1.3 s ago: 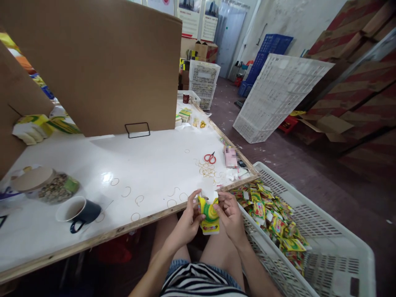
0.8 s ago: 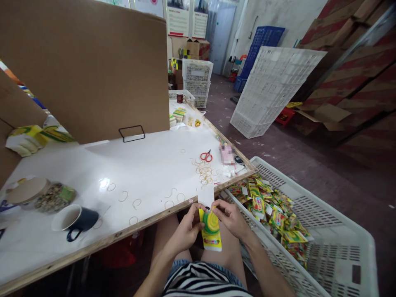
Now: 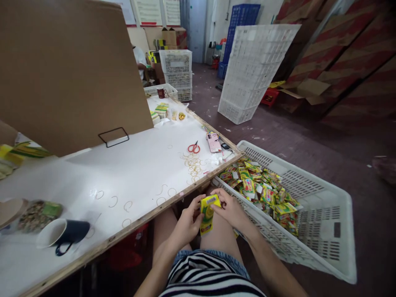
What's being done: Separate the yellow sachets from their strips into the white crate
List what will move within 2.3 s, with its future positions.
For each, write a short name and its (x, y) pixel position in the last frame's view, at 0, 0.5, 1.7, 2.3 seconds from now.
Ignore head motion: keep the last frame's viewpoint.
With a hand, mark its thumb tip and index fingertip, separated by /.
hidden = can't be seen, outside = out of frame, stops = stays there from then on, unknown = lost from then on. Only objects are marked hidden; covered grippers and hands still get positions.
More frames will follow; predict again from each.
yellow and green sachet: (208, 214) (220, 219) (229, 224) (233, 230)
left hand: (204, 215)/(206, 196) (221, 216)/(216, 199) (229, 222)/(225, 206) (230, 222)/(232, 215)
right hand: (212, 206)/(210, 196) (220, 209)/(218, 199) (232, 218)/(228, 207) (239, 217)/(236, 214)

